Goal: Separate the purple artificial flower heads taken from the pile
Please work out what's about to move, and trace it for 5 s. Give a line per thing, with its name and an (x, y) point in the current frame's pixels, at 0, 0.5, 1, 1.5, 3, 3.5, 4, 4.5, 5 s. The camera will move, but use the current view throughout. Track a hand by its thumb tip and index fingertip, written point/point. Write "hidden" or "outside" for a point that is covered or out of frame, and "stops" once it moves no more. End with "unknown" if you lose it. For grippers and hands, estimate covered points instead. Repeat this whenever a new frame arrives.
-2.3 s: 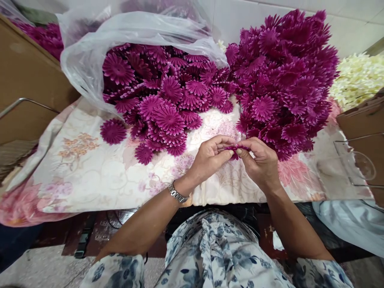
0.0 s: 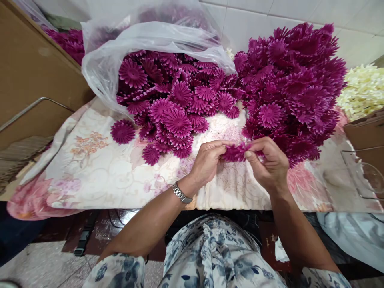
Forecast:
purple flower head: (229, 154) (237, 149) (235, 152) (239, 151) (238, 150) (243, 153) (243, 156) (242, 157) (246, 157)
purple flower head: (242, 151) (272, 150) hidden hidden hidden hidden hidden hidden hidden
left hand: (231, 149)/(236, 145) (234, 147)/(236, 146) (236, 150)/(241, 147) (242, 149)/(238, 144) (237, 150)/(231, 152) (245, 154)/(238, 154) (247, 158)/(240, 159) (248, 159)/(239, 157) (251, 162)/(240, 157)
right hand: (247, 151)/(248, 154) (268, 148)/(268, 143) (241, 150)/(241, 150) (241, 152)/(242, 152) (319, 134)/(331, 122) (242, 156)/(243, 147) (247, 154)/(246, 160) (248, 150)/(252, 167) (252, 150)/(253, 166)

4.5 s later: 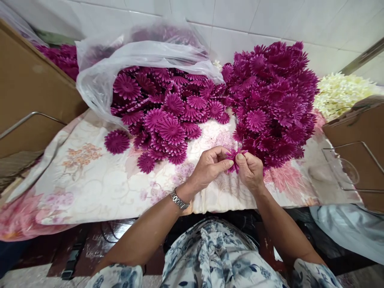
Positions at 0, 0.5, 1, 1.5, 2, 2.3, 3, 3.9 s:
purple flower head: (233, 160) (237, 159) (234, 163) (237, 165) (279, 143) hidden hidden hidden
bunch of purple flower heads: hidden hidden hidden hidden hidden hidden (266, 148) (283, 80)
left hand: (238, 162)/(231, 160) (241, 164)/(231, 160) (239, 166)/(230, 164) (239, 164)/(230, 162) (235, 160)/(233, 161) (234, 159)/(232, 160) stops
right hand: (239, 154)/(243, 169) (242, 153)/(244, 168) (238, 159)/(237, 159) (246, 161)/(244, 161) (275, 148)/(284, 135) (251, 162)/(268, 131) (270, 147)/(262, 145) (277, 82)/(283, 80)

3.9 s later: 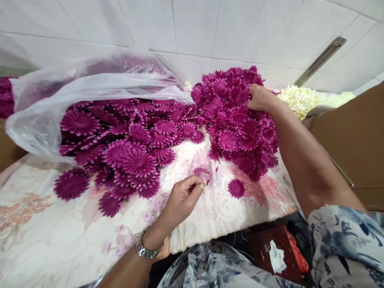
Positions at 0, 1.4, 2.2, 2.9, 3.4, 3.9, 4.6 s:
purple flower head: (236, 189) (253, 167) (275, 95) hidden hidden hidden hidden
purple flower head stack: hidden hidden hidden hidden (135, 161) (143, 160) (153, 144)
left hand: (204, 185)/(203, 192) (206, 187)/(205, 192) (204, 185)/(204, 193) (199, 190)/(202, 195) (202, 194)/(208, 191) (197, 189)/(201, 188) (145, 162)/(159, 166)
right hand: (241, 100)/(246, 98) (249, 165)/(248, 156) (278, 97)/(273, 92) unknown

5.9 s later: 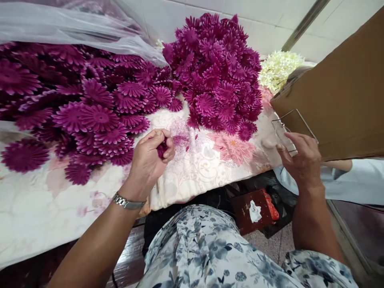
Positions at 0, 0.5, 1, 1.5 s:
left hand: (166, 131)/(168, 136) (144, 120)/(173, 129) (147, 128)/(173, 128) (151, 131)/(165, 124)
right hand: (278, 145)/(282, 135) (264, 146)/(267, 145) (232, 148)/(224, 142) (170, 170)/(155, 156)

